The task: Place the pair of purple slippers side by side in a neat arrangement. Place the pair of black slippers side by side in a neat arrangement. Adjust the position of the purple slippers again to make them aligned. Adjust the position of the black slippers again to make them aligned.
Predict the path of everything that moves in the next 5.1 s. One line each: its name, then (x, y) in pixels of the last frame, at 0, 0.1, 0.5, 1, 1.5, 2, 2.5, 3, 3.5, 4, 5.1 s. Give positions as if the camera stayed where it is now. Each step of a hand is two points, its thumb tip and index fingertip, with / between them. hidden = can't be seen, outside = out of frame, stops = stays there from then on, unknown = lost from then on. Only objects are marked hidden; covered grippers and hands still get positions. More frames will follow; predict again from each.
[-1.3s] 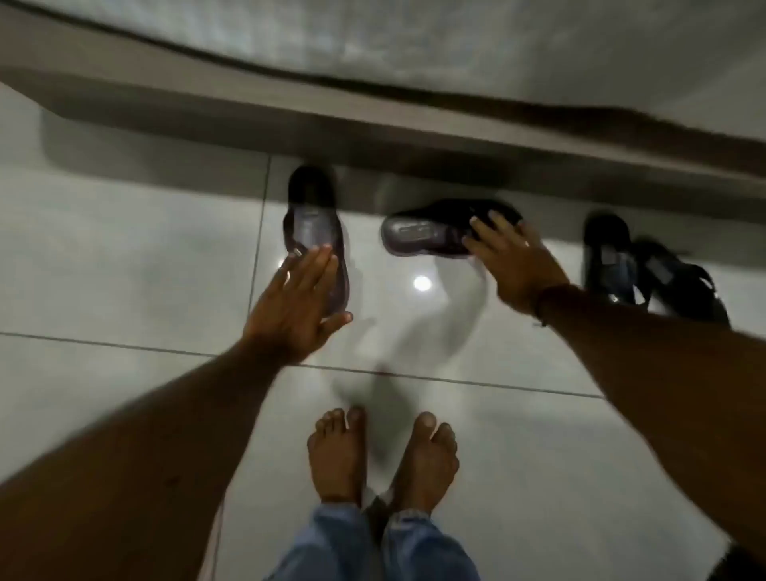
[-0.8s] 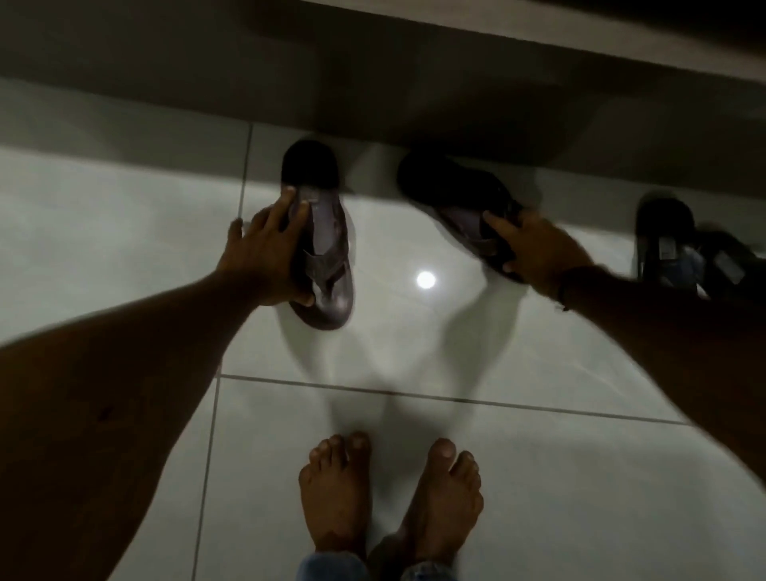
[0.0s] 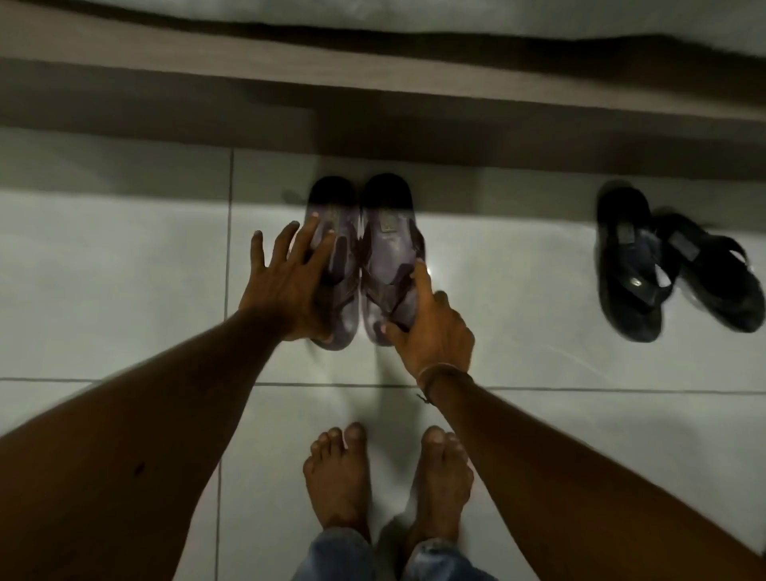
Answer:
purple slipper: (333, 261) (332, 257) (332, 257) (332, 257) (332, 257) (332, 257) (328, 265) (328, 294) stops
purple slipper: (390, 259) (393, 259) (393, 259) (393, 259) (393, 259) (393, 259) (386, 262) (384, 292) stops
black slipper: (631, 262) (631, 262) (631, 262) (638, 262) (631, 254) (622, 253) (622, 253) (622, 253) (622, 253) (622, 253) (587, 299)
black slipper: (711, 270) (711, 270) (711, 270) (692, 270) (679, 263) (678, 260) (678, 260) (678, 260) (678, 260) (678, 260) (629, 302)
left hand: (342, 337)/(331, 228) (370, 352)/(363, 236) (607, 320)/(587, 237) (644, 315)/(636, 227) (632, 305)/(649, 215) (391, 328)/(352, 221) (322, 325)/(317, 226) (322, 354)/(314, 256) (358, 359)/(342, 237) (622, 321)/(616, 230) (588, 359)/(598, 270)
right hand: (382, 322)/(422, 263) (437, 348)/(482, 287) (738, 331)/(750, 287) (706, 310)/(701, 249) (689, 284)/(707, 238) (416, 338)/(437, 248) (387, 314)/(392, 233) (384, 344)/(391, 265) (426, 369)/(470, 265) (697, 335)/(731, 261) (644, 351)/(656, 283)

